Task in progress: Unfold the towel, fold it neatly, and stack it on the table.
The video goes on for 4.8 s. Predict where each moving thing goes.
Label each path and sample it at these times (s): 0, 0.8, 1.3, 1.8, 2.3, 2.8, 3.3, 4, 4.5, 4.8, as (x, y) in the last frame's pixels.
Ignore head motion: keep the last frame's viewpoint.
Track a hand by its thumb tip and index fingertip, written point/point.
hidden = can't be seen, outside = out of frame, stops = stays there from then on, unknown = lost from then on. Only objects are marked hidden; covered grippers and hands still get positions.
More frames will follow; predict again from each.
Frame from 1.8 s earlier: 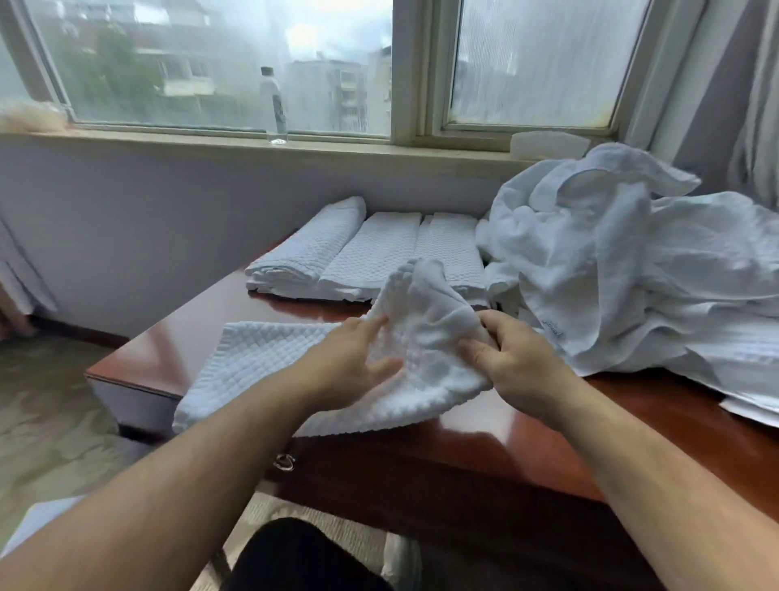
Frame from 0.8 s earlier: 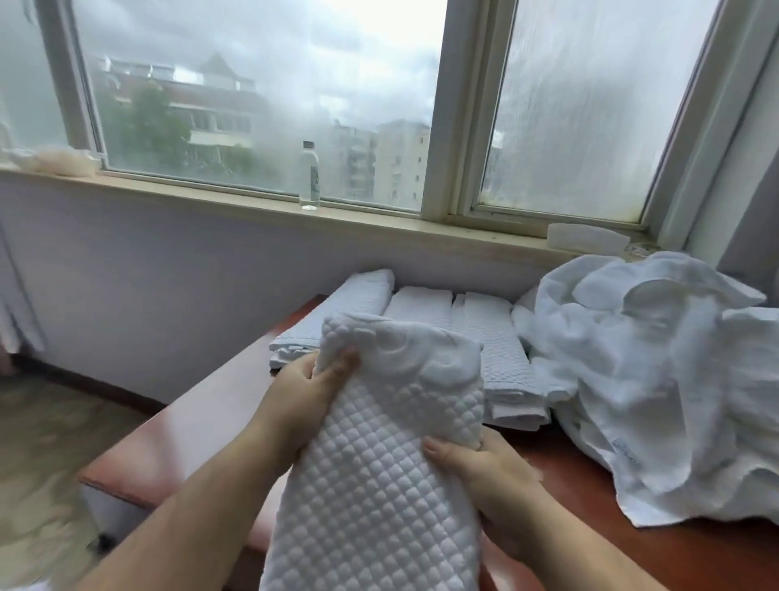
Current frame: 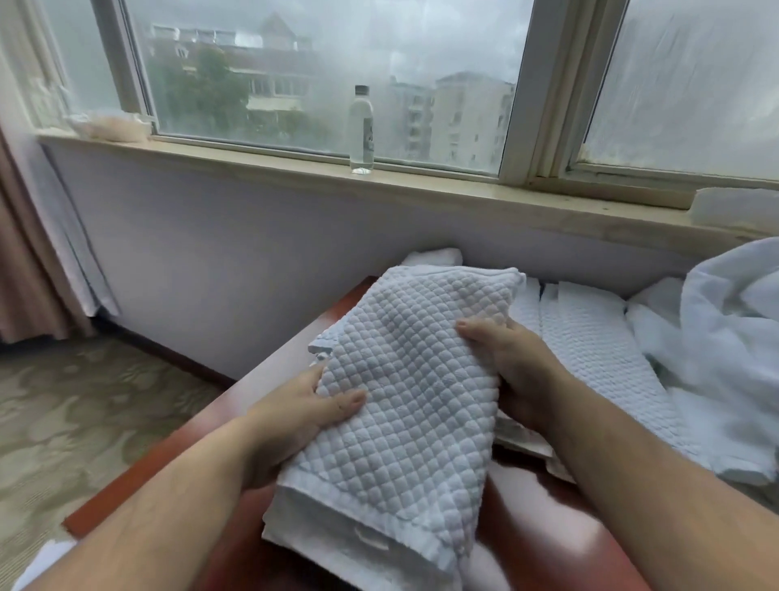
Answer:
white waffle-textured towel: (402, 414) (403, 308) (405, 298) (385, 279) stops
left hand: (368, 394)/(369, 373) (356, 291)/(356, 315) (406, 305)/(390, 289) (530, 370)/(516, 338) outside outside outside outside outside outside
right hand: (453, 323)/(448, 316) (450, 266)/(448, 277) (453, 292)/(453, 307) (621, 366)/(616, 371) outside outside outside outside outside outside

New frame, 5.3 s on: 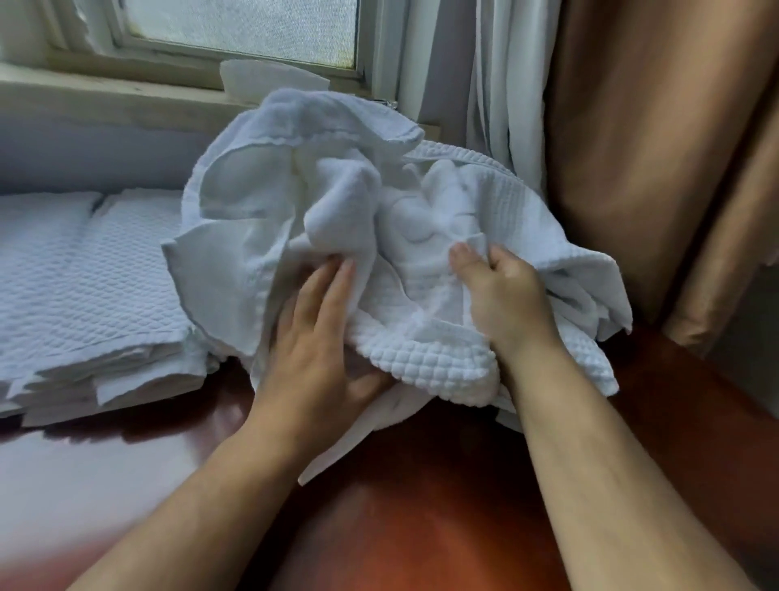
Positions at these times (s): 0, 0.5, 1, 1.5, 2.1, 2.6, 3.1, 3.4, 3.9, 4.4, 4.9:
white waffle-textured towel: (456, 292) (474, 326) (489, 330) (504, 397) (455, 324) (462, 381) (384, 484) (262, 557) (301, 488) (291, 521) (205, 586)
left hand: (406, 363)/(356, 260) (395, 365)/(396, 319) (398, 390)/(368, 282) (398, 426)/(388, 339) (379, 316)/(373, 277) (369, 523)/(360, 447) outside/(203, 492) outside (153, 543)/(167, 477) (96, 555)/(84, 436) outside
right hand: (450, 245)/(444, 277) (519, 303)/(532, 289) (495, 350)/(485, 325) (513, 346)/(489, 373) (449, 274)/(459, 296) (522, 294)/(524, 343) (442, 350)/(430, 362) (154, 576)/(186, 551) (296, 537)/(292, 479) (393, 529)/(424, 532) outside/(111, 545)

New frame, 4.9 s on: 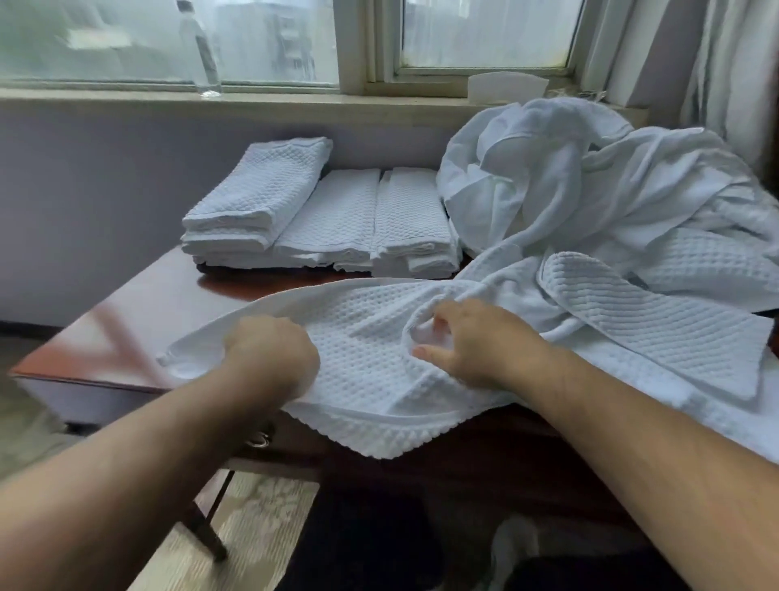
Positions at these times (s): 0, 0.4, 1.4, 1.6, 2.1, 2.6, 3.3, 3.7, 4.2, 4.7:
white waffle-textured towel: (469, 347) (448, 356) (468, 389) (452, 379) (445, 382) (475, 376) (498, 383) (489, 397) (502, 397) (513, 379)
left hand: (290, 340)/(291, 338) (414, 353)/(401, 339) (374, 301)/(358, 311) (279, 268)/(274, 272) (383, 319)/(360, 304) (514, 334)/(479, 321) (552, 319)/(528, 292) (542, 358)/(534, 317) (572, 343)/(557, 302) (533, 298)/(529, 246)
right hand: (411, 346)/(428, 317) (443, 343)/(434, 333) (464, 316)/(470, 311) (465, 306)/(488, 331) (458, 321)/(475, 332) (643, 328)/(650, 330) (621, 343)/(658, 324) (637, 339)/(663, 320) (625, 335)/(662, 320) (643, 257)/(633, 299)

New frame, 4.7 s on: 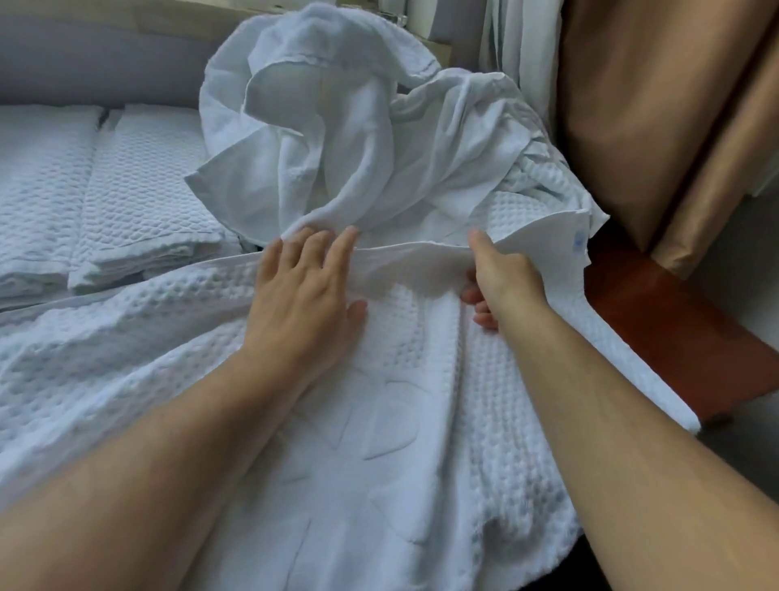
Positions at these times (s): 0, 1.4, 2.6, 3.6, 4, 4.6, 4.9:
white waffle-textured towel: (353, 414) (327, 458) (353, 479) (364, 515) (351, 490) (263, 548) (233, 551)
left hand: (362, 303)/(346, 231) (381, 318)/(367, 294) (452, 411)/(442, 395) (466, 476)/(465, 460) (456, 471)/(440, 388) (138, 465)/(92, 383) outside/(11, 457)
right hand: (473, 232)/(467, 280) (499, 351)/(501, 329) (593, 313)/(581, 316) (565, 341)/(561, 319) (507, 355)/(519, 317) (190, 427)/(225, 393) (128, 426)/(147, 352)

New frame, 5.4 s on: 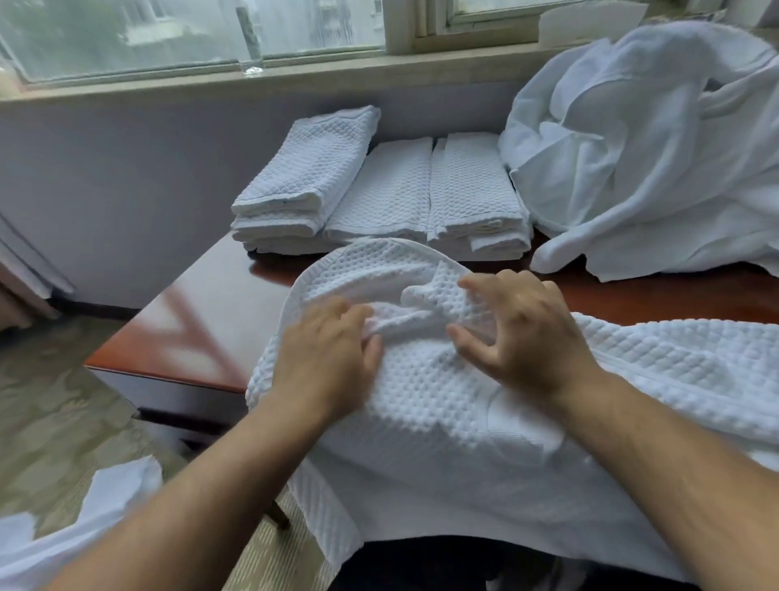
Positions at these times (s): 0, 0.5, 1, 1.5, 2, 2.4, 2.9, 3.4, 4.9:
white waffle-textured towel: (517, 414) (519, 428) (506, 426) (499, 431) (513, 423) (512, 419) (586, 429) (574, 433) (565, 433)
left hand: (377, 333)/(369, 308) (321, 369)/(315, 328) (228, 311)/(262, 322) (265, 346)/(259, 345) (264, 356)/(270, 325) (279, 345)/(232, 277) (541, 449)/(538, 399) (566, 414)/(550, 416) (682, 422)/(665, 344)
right hand: (454, 323)/(468, 282) (434, 331)/(424, 307) (400, 401)/(390, 391) (374, 379)/(408, 404) (463, 311)/(489, 328) (457, 319)/(489, 343) (623, 323)/(608, 336) (608, 321)/(620, 341) (769, 363)/outside

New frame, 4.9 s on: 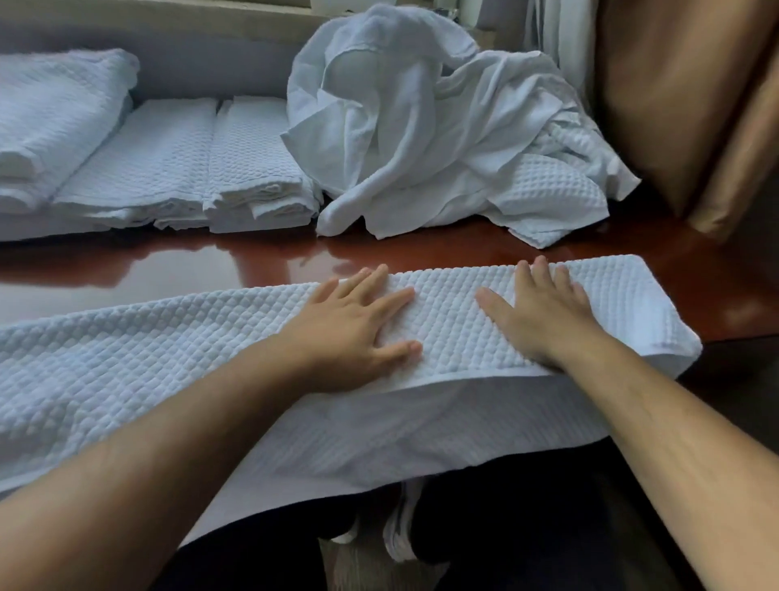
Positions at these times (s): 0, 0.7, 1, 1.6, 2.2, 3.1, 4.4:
white waffle-textured towel: (353, 378) (384, 364) (399, 354) (395, 353) (366, 352) (335, 337) (383, 336)
left hand: (419, 343)/(416, 284) (480, 281)/(451, 270) (484, 265)/(455, 258) (430, 267)/(430, 238) (144, 302)/(118, 294) (192, 265)/(186, 231) (537, 320)/(519, 319)
right hand: (482, 287)/(527, 261) (538, 270)/(560, 273) (547, 238)/(566, 265) (509, 243)/(522, 235) (267, 265)/(279, 262) (269, 249)/(271, 237) (637, 249)/(642, 263)

